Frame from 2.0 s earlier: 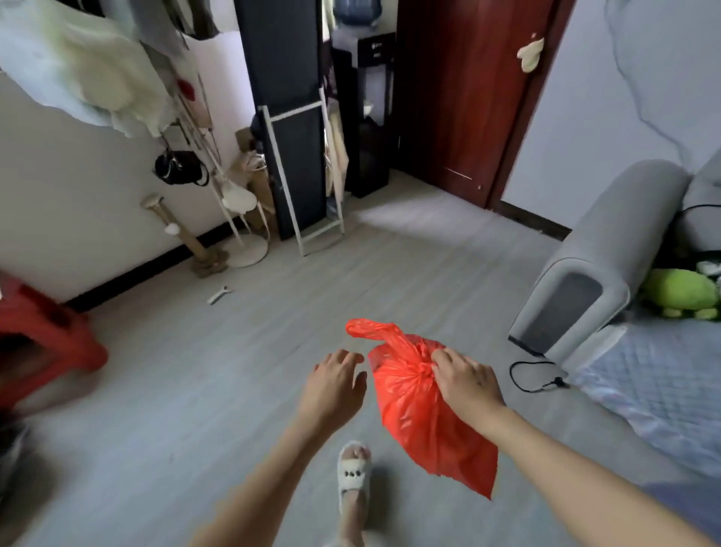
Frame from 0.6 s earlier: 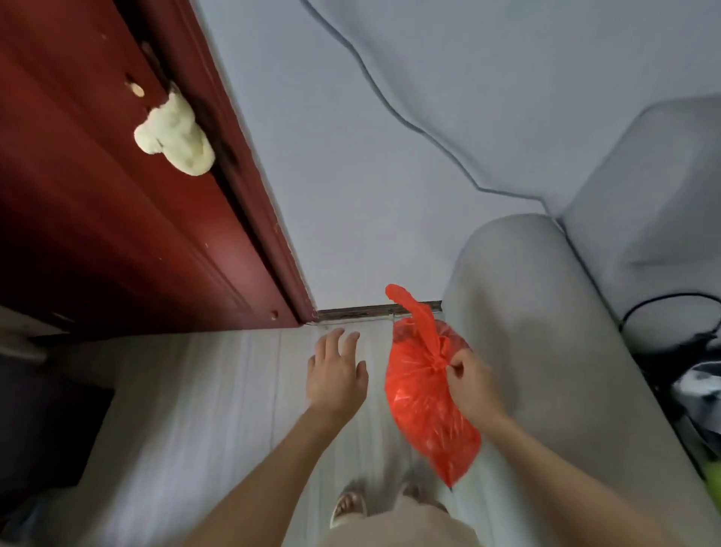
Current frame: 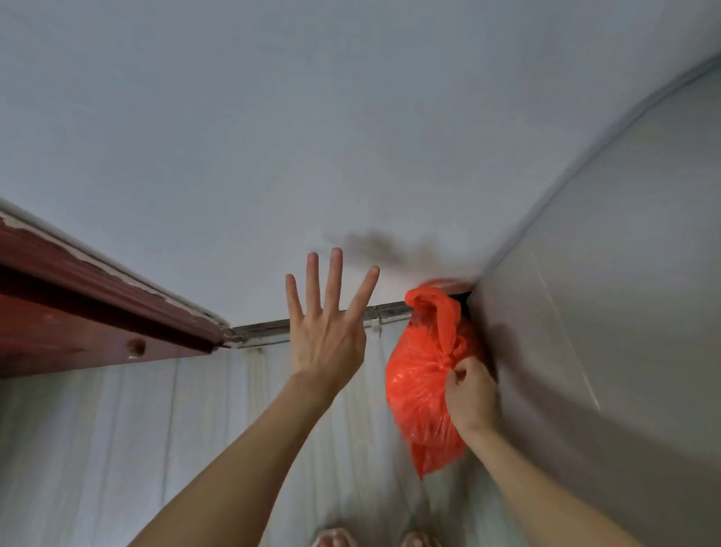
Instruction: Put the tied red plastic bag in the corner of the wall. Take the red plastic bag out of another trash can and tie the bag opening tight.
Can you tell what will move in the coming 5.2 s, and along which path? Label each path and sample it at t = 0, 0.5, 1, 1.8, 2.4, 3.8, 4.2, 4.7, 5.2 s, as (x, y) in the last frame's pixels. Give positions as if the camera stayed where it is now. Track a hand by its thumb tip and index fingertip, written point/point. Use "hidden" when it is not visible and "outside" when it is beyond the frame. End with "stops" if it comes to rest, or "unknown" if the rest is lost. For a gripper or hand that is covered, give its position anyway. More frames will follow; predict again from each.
small tied red plastic bag: (428, 383) (428, 374) outside hidden hidden hidden hidden hidden hidden
left hand: (349, 324)/(368, 265) (344, 313)/(354, 255) unknown
right hand: (452, 372)/(452, 375) (434, 376)/(439, 357) outside unknown

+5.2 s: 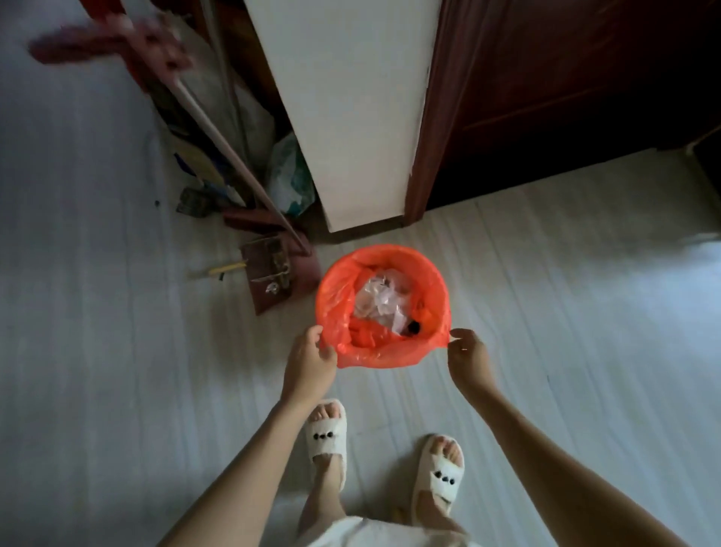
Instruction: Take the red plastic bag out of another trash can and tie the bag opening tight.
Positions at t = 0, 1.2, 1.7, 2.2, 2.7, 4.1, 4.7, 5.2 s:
large red plastic trash bag: (383, 307) (396, 316) (392, 320) (383, 319) (376, 321) (397, 303) (496, 304) (568, 412)
left hand: (329, 344)/(321, 325) (364, 325)/(350, 304) (358, 337)/(352, 326) (354, 375)/(353, 364) (376, 381)/(376, 374) (333, 333)/(326, 324) (463, 392)/(459, 326) (581, 407)/(581, 392)
right hand: (458, 349)/(451, 335) (420, 329)/(433, 308) (426, 326)/(432, 318) (413, 381)/(409, 367) (382, 347)/(379, 320) (416, 315)/(406, 322) (572, 368)/(552, 370) (635, 450)/(621, 455)

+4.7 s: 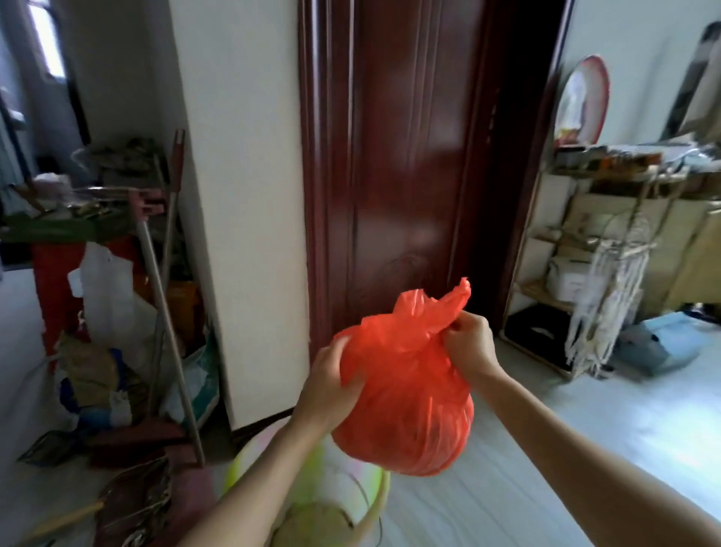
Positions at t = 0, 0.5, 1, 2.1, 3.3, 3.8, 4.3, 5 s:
large red plastic trash bag: (403, 389) outside outside outside outside outside outside (593, 537)
left hand: (370, 366)/(355, 333) (514, 440)/(512, 439) (579, 498)/(592, 500) (636, 545)/(601, 443) (572, 453)/(553, 454) (527, 454)/(520, 457) (589, 526)/(566, 467) (542, 451)/(544, 461)
right hand: (443, 328)/(431, 333) (603, 489)/(593, 495) outside/(677, 521) outside (686, 524)/(661, 520) (662, 530)/(655, 519) (674, 518)/(674, 521) (685, 506)/(665, 506)

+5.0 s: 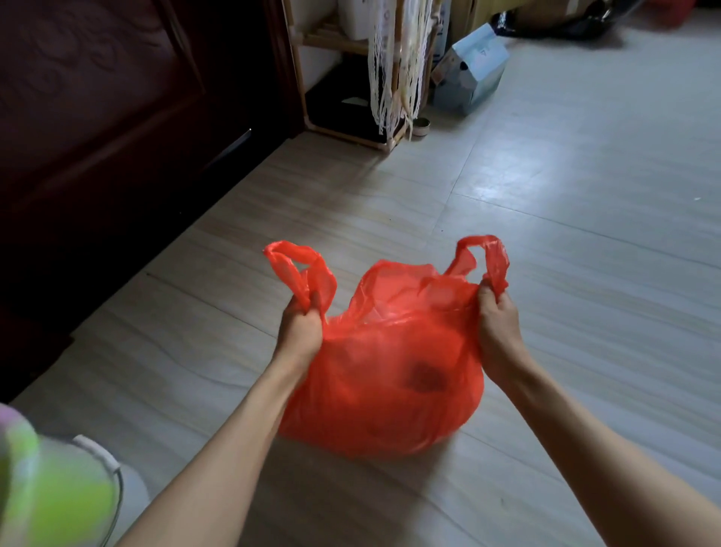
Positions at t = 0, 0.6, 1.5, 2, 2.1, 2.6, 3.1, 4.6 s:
large red plastic trash bag: (389, 363) (376, 378) (386, 383) (388, 395) (389, 403) (389, 396) (399, 404) (389, 379)
left hand: (319, 285)/(329, 292) (340, 371)/(336, 320) (318, 339)/(334, 332) (351, 299)/(359, 316) (340, 294)/(353, 319) (361, 403)/(363, 333) (344, 354)/(342, 339) (347, 325)/(335, 335)
right hand: (481, 275)/(462, 283) (433, 406)/(428, 318) (445, 337)/(429, 336) (413, 388)/(403, 343) (408, 438)/(397, 364) (432, 361)/(431, 367) (453, 354)/(433, 342) (430, 331)/(422, 320)

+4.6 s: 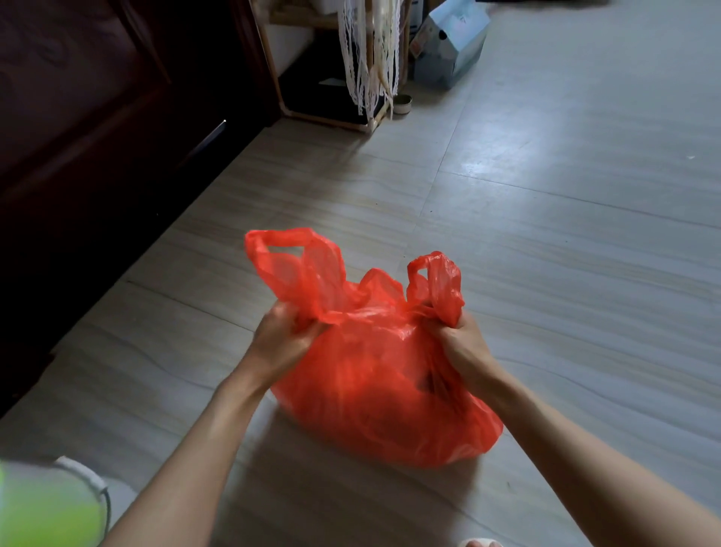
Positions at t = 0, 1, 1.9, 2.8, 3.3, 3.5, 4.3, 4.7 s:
large red plastic trash bag: (381, 372) (393, 384) (422, 378) (408, 381) (406, 386) stops
left hand: (331, 319)/(320, 330) (376, 323)/(378, 308) (375, 303)/(389, 322) (375, 307)/(397, 317) (384, 303)/(393, 327) (386, 301)/(387, 329) (385, 324)/(385, 324) (402, 331)/(401, 328)
right hand: (421, 318)/(412, 307) (412, 321)/(407, 308) (512, 279)/(522, 277) (457, 291)/(454, 292) (438, 306)/(422, 302) (444, 297)/(441, 309) (460, 296)/(456, 299) (460, 296)/(487, 313)

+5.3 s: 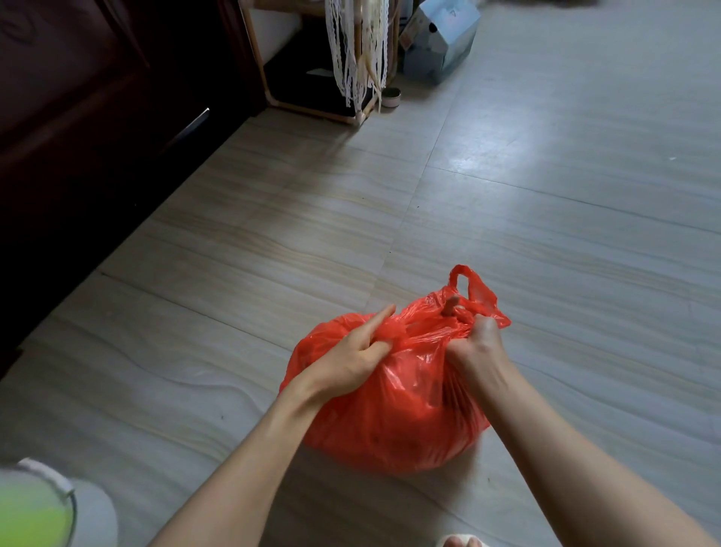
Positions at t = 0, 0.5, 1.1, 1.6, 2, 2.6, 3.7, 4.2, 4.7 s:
large red plastic trash bag: (391, 389) (390, 376) (388, 385) (389, 387) (392, 395) (393, 404) (393, 392) (387, 403) (391, 401)
left hand: (397, 338)/(398, 303) (356, 317)/(363, 314) (391, 317)/(406, 318) (354, 292)/(377, 297) (349, 290)/(388, 299) (378, 313)/(377, 314) (375, 291)/(371, 313) (386, 302)/(389, 310) (371, 327)/(384, 312)
right hand: (454, 305)/(459, 297) (478, 282)/(476, 294) (415, 312)/(397, 267) (393, 328)/(384, 278) (403, 312)/(418, 307) (425, 330)/(415, 335) (410, 292)/(403, 296) (415, 301)/(410, 303) (422, 312)/(413, 313)

